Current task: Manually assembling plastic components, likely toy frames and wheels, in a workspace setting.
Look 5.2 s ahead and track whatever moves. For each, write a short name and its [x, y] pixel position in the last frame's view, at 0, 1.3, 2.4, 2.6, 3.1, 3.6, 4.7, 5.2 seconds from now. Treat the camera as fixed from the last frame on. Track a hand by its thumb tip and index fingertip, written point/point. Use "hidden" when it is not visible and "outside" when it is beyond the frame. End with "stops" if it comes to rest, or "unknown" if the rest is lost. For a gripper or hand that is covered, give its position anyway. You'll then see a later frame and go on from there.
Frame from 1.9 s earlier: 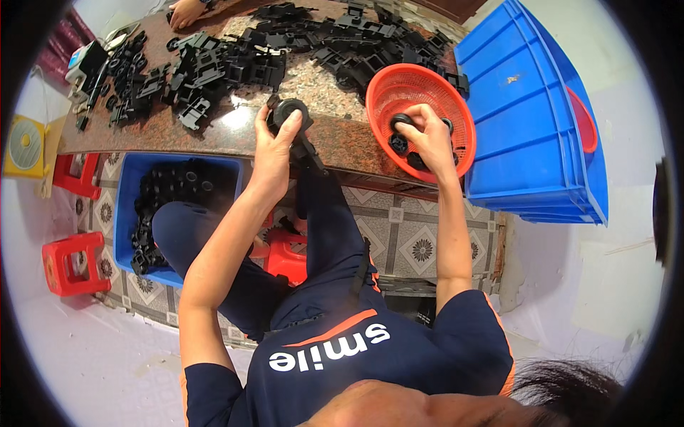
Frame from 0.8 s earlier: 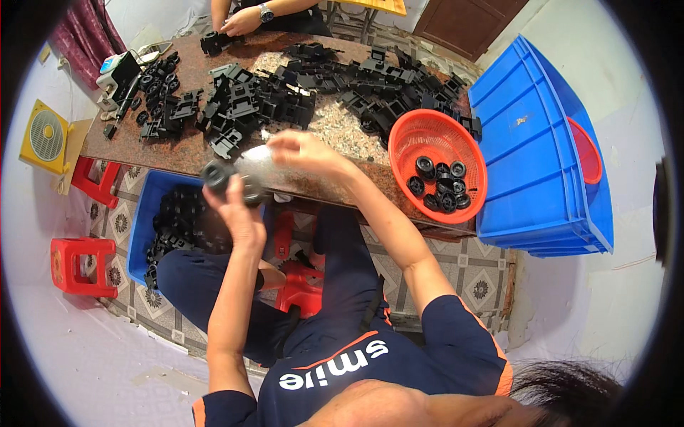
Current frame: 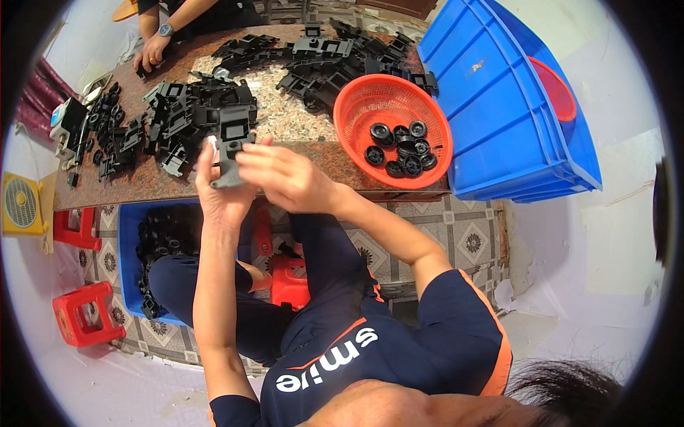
black toy car chassis: [232, 147] [287, 152] [290, 149] [294, 151] [289, 151] [303, 154] [280, 159] [293, 150]
black toy wheel: hidden [301, 152] [303, 157] [306, 156] [319, 153] [306, 166] [274, 139] [289, 124]
left hand: [207, 142]/[239, 127] [308, 170]/[281, 134] [300, 165]/[281, 136] [303, 166]/[286, 137] [307, 172]/[281, 134] [307, 174]/[295, 145] [271, 144]/[261, 142] [290, 157]/[270, 132]
right hand: [266, 176]/[246, 167] [302, 150]/[310, 141] [311, 152]/[312, 138] [309, 153]/[311, 140] [326, 149]/[332, 140] [311, 167]/[313, 125] [314, 178]/[309, 160] [311, 168]/[294, 149]

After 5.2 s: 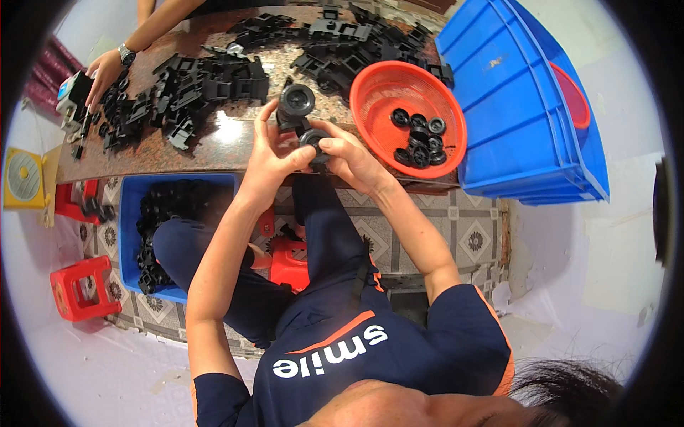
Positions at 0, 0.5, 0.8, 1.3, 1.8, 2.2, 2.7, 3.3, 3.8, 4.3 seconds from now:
black toy car chassis: [299, 126] [283, 189] [320, 174] [312, 158] [305, 149] [306, 149] [307, 150] [317, 158] [290, 161] [285, 160]
black toy wheel: [297, 100] [326, 137] [344, 162] hidden hidden hidden hidden hidden hidden hidden
black toy wheel: [314, 145] [323, 179] [328, 201] hidden hidden hidden hidden hidden hidden hidden
black toy wheel: [400, 117] [400, 117] [397, 113] [328, 134] [318, 144] [321, 141] [320, 145] [327, 159] [289, 132] [278, 130]
left hand: [295, 132]/[277, 107] [246, 160]/[303, 130] [312, 183]/[326, 129] [330, 169]/[307, 128] [328, 172]/[287, 117] [328, 176]/[287, 119] [329, 170]/[290, 122] [326, 168]/[308, 123] [283, 128]/[290, 131] [273, 126]/[281, 128]
right hand: [317, 146]/[300, 127] [327, 193]/[306, 150] [389, 122]/[394, 99] [336, 130]/[338, 115] [324, 141]/[333, 129] [324, 139]/[335, 128] [325, 143]/[335, 132] [327, 160]/[315, 122] [403, 115]/[421, 114] [404, 120]/[407, 103]

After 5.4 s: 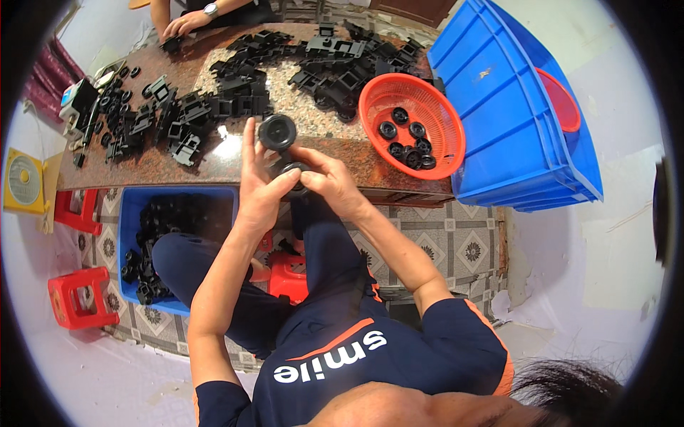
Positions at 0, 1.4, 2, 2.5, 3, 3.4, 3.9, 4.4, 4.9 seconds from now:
black toy car chassis: hidden [294, 153] [301, 150] [302, 152] [309, 162] [296, 161] [287, 153] [287, 149] [294, 144]
black toy wheel: hidden [387, 127] [324, 128] [325, 128] [316, 146] [299, 130] [284, 122] [285, 123] [290, 118]
black toy wheel: hidden hidden [401, 114] [401, 114] [401, 114] [374, 121] [335, 135] [298, 165] [304, 165]
left hand: [296, 173]/[252, 121] [310, 147]/[291, 121] [321, 162]/[296, 112] [323, 166]/[297, 110] [314, 147]/[308, 123] [295, 130]/[289, 116] [285, 121]/[265, 117] [284, 121]/[266, 116] [308, 151]/[267, 107]
right hand: [299, 175]/[288, 148] [380, 130]/[381, 118] [332, 122]/[332, 112] [330, 125]/[331, 114] [317, 142]/[317, 110] [375, 109]/[384, 95] [344, 134]/[339, 121] [302, 161]/[301, 150] [308, 162]/[307, 134]

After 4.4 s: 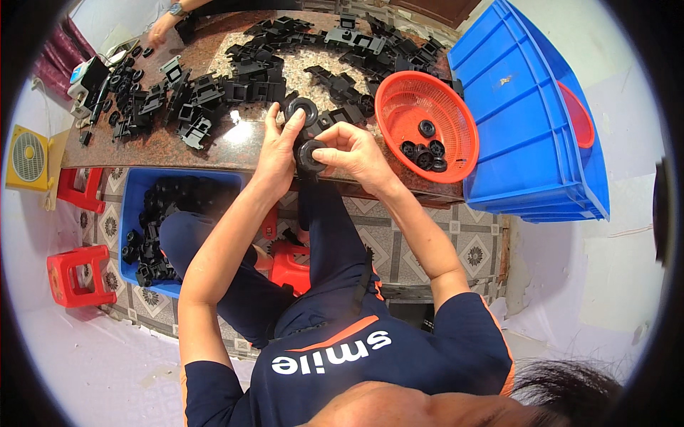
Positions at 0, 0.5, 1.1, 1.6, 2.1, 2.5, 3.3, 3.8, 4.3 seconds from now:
black toy car chassis: [301, 139] [309, 135] [329, 152] [332, 175] [324, 167] [319, 179] [315, 158] [299, 146] [301, 144]
black toy wheel: [300, 112] [308, 108] [323, 142] hidden hidden hidden hidden hidden hidden
black toy wheel: [312, 156] [318, 157] [340, 187] [331, 211] hidden hidden hidden hidden hidden
black toy wheel: [426, 128] [426, 128] [426, 128] [430, 129] [343, 142] [326, 153] [316, 131] [289, 114] [295, 117]
black toy wheel: hidden hidden hidden hidden hidden hidden hidden [374, 119] [321, 155]
left hand: [301, 110]/[281, 104] [324, 143]/[284, 94] [335, 182]/[294, 90] [334, 188]/[334, 122] [347, 194]/[315, 112] [337, 163]/[312, 111] [311, 128]/[300, 92] [295, 112]/[270, 96] [301, 114]/[267, 93]
right hand: [316, 152]/[316, 140] [323, 154]/[323, 125] [332, 187]/[335, 142] [423, 118]/[420, 103] [349, 137]/[350, 125] [332, 148]/[331, 132] [399, 119]/[399, 102] [379, 128]/[376, 113] [324, 152]/[325, 135]

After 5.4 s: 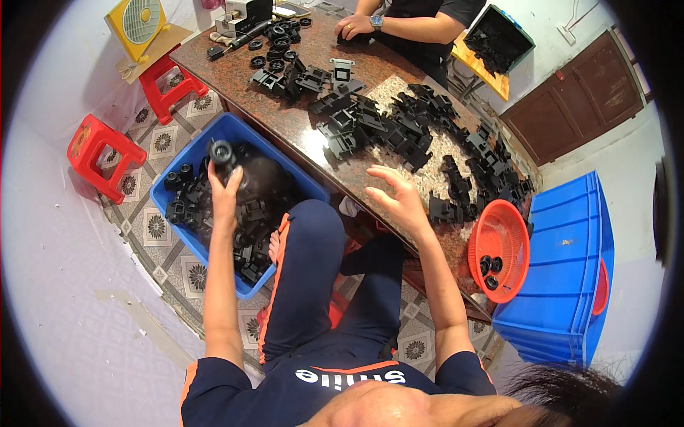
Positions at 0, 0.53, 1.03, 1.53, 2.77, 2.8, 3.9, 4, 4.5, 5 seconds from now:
pile of black toy chassis: [347, 117] [334, 106] [390, 130] [405, 130] stops
red plastic scoop basket: [601, 288] [601, 288] [601, 288] [593, 276] [588, 265] [588, 265] [562, 269] [564, 282] [575, 272] [590, 267]
batch of black toy wheels: hidden hidden hidden hidden hidden hidden [573, 294] [574, 299] [590, 271] [604, 264]
left hand: [244, 172]/[220, 159] [315, 94]/[303, 77] [366, 148]/[358, 106] [414, 163]/[409, 121] [565, 336]/[586, 314] [565, 336]/[586, 314] [566, 333]/[586, 311] [566, 336]/[586, 314] stops
right hand: [370, 190]/[372, 167] [346, 128]/[351, 103] [427, 188]/[457, 177] [610, 290]/[619, 291] [604, 296]/[613, 274] [602, 298]/[613, 277] [580, 307]/[590, 295] [584, 315]/[589, 306] [589, 301]/[589, 296] [602, 304]/[602, 300]

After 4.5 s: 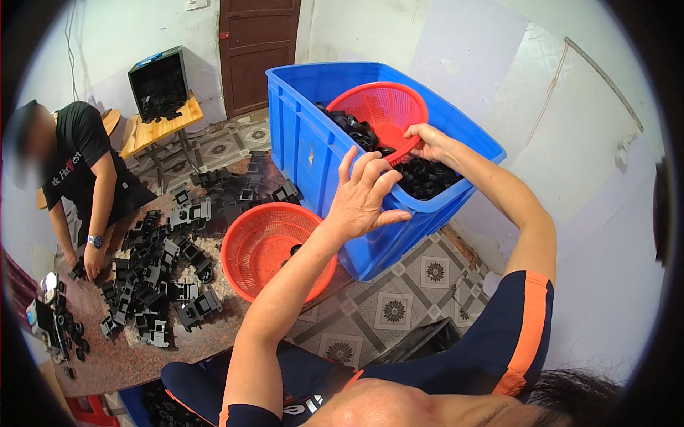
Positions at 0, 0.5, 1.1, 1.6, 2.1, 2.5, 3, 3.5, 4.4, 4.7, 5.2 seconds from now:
red plastic scoop basket: [376, 122] [381, 102] [198, 89] [74, 279] [66, 291] [59, 288] [56, 302] [43, 304] [372, 88] [379, 100] [361, 115]
batch of black toy wheels: [353, 132] [358, 105] [175, 109] [76, 306] [70, 309] [77, 326] [73, 339] [77, 328] [78, 320] stops
left hand: [407, 216]/[395, 172] [403, 214]/[394, 168] [180, 116]/[118, 119] [75, 316]/[65, 328] [96, 333]/[72, 345] [86, 337]/[70, 348] [117, 344]/[90, 334] [111, 326]/[89, 317] [365, 227]/[357, 169] [409, 226]/[398, 175] [409, 229]/[395, 176]
right hand: [400, 133]/[396, 130] [414, 113]/[411, 111] [264, 79]/[259, 88] [91, 283]/[90, 276] [77, 296]/[68, 261] [72, 294]/[56, 263] [72, 293]/[51, 286] [56, 288]/[36, 286] [408, 95]/[392, 71] [410, 109]/[399, 82] [390, 130]/[403, 100]

